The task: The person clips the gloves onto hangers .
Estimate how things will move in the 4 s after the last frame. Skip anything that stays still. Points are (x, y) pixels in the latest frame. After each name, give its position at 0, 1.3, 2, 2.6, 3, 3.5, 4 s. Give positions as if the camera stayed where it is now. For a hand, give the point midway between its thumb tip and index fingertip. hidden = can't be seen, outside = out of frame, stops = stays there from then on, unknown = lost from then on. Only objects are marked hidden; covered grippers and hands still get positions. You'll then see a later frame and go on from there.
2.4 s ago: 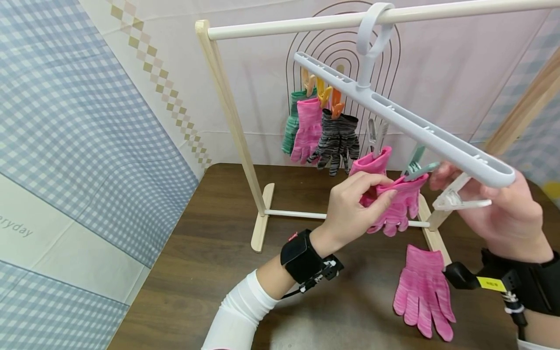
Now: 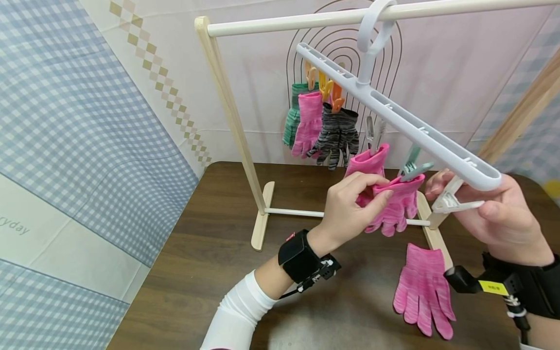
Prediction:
left hand: (390, 189) (379, 197) stops
right hand: (463, 191) (465, 192) (461, 210) (441, 231) (427, 243) (422, 254) (429, 261)

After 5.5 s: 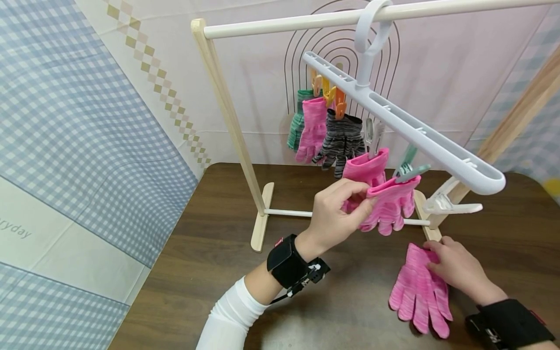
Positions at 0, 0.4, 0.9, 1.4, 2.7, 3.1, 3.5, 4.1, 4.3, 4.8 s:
pink knit glove: (421, 286) (417, 284) (422, 291) (426, 282) (429, 257) (429, 257) (430, 255) (432, 253) (431, 251) (434, 246)
pink knit glove: (390, 203) (391, 204) (391, 204) (392, 204) (395, 206) (396, 206) (419, 177) stops
left hand: (374, 197) (374, 198) (373, 198) (375, 198) (379, 196) (381, 197) (390, 197) (421, 202) (424, 203) (427, 208)
right hand: (427, 257) (427, 256) (428, 256) (428, 242) (456, 230) (460, 227) (463, 224) (465, 223) (466, 221) (472, 214)

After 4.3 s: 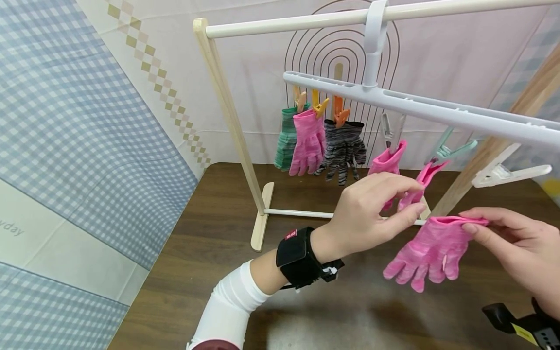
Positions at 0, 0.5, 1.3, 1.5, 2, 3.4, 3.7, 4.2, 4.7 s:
pink knit glove: (431, 249) (434, 243) (427, 249) (428, 247) (423, 239) (403, 239) (401, 239) (398, 239) (397, 238)
left hand: (424, 200) (427, 206) (427, 229) (427, 231) (420, 226) (406, 225) (405, 224) (401, 224) (400, 224)
right hand: (465, 219) (471, 212) (468, 218) (466, 218) (467, 212) (494, 119) (489, 107) (489, 101) (497, 101)

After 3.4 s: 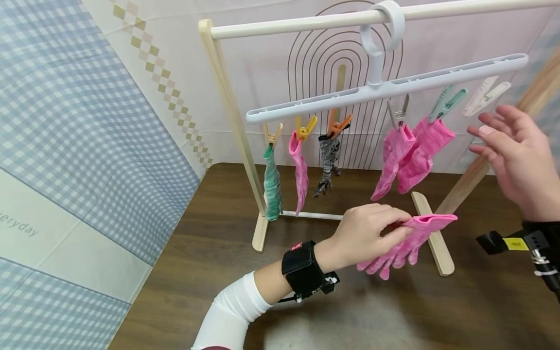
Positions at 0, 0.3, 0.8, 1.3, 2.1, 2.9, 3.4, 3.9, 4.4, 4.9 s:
pink knit glove: (409, 241) (408, 241) (405, 241) (404, 241) (405, 241) (408, 240) (412, 238) (419, 234) (421, 231) (419, 228)
white plastic clip hanger: (376, 91) (376, 91) (377, 92) (378, 91) (374, 95) (375, 95) (371, 95) (369, 94) (368, 94) (362, 94)
left hand: (412, 227) (411, 226) (406, 226) (406, 226) (406, 226) (407, 226) (410, 224) (415, 220) (417, 218) (415, 214)
right hand: (490, 119) (485, 108) (484, 101) (492, 101) (504, 119) (521, 141) (508, 157) (495, 165) (480, 172) (475, 167)

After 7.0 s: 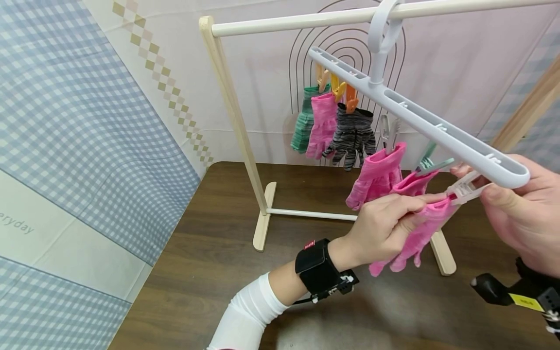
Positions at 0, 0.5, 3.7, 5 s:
pink knit glove: (419, 232) (420, 234) (431, 228) (431, 228)
left hand: (431, 211) (435, 204) (354, 214) (329, 208)

